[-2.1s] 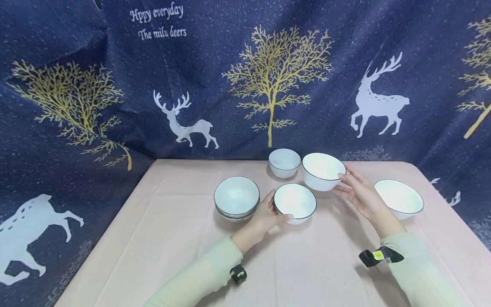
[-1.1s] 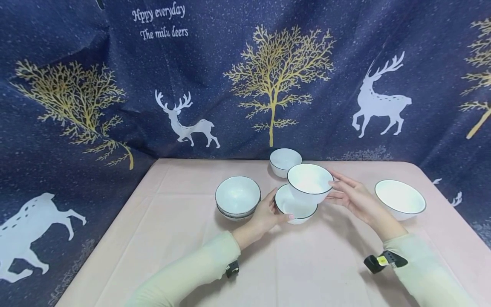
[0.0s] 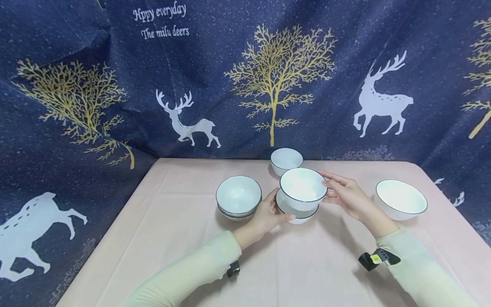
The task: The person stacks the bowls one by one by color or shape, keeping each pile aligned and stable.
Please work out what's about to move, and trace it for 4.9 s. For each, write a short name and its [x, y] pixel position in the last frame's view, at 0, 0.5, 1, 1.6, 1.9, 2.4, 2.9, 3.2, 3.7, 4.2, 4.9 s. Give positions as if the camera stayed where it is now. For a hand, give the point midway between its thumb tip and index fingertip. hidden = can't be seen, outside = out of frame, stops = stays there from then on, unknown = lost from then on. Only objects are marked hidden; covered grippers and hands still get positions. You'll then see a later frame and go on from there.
white bowl with dark rim: [303, 188] [298, 190] [296, 194] [296, 195] stops
right hand: [321, 177] [316, 178] [312, 182] [314, 184] [314, 185] [315, 188] [315, 189] [315, 190] [315, 190] [320, 193] [359, 186]

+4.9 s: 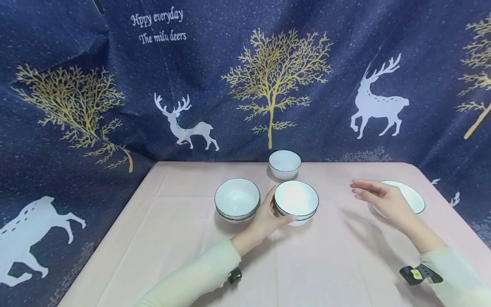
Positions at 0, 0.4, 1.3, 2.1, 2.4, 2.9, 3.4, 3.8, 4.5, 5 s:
white bowl with dark rim: [402, 197] [402, 197] [402, 197] [397, 202] [397, 202] [397, 202] [394, 199] [391, 198] [376, 188] [361, 182]
right hand: [356, 187] [390, 183] [422, 186] [421, 203] [420, 204] [418, 204] [416, 200] [415, 198] [401, 188] [383, 178]

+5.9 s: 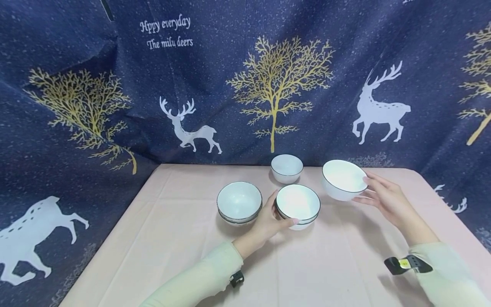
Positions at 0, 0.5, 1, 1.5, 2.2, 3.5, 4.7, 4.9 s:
white bowl with dark rim: [344, 180] [331, 177] [313, 179] [301, 186] [296, 196] [298, 198] stops
right hand: [363, 175] [350, 170] [331, 169] [316, 174] [309, 180] [312, 184] [313, 188] [313, 188]

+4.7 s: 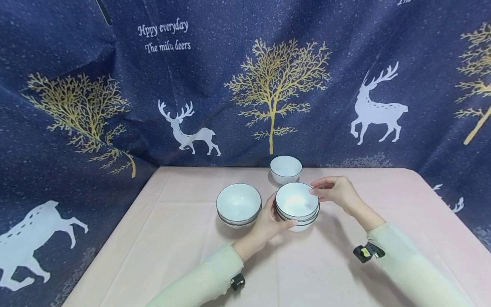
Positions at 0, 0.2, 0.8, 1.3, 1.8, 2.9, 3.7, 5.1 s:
right hand: [311, 189] [312, 189] [313, 187] [312, 178] [307, 169] [299, 171] stops

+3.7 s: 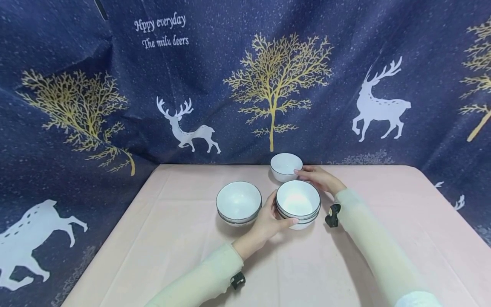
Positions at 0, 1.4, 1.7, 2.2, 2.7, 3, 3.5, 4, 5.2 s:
white bowl with dark rim: [286, 167] [284, 167] [284, 168] [285, 170] [288, 169] [291, 168] [294, 167] [298, 166] [309, 164]
right hand: [298, 170] [297, 167] [298, 166] [299, 167] [303, 167] [305, 166] [309, 165] [315, 164] [327, 160]

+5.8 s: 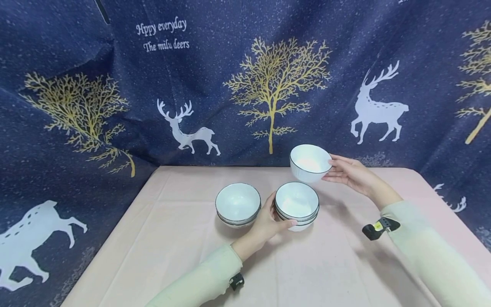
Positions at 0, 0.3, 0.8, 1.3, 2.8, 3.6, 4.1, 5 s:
white bowl with dark rim: [311, 163] [309, 165] [305, 171] [301, 177] [296, 191] [296, 193] stops
right hand: [330, 159] [328, 160] [322, 163] [318, 167] [312, 178] [312, 180] stops

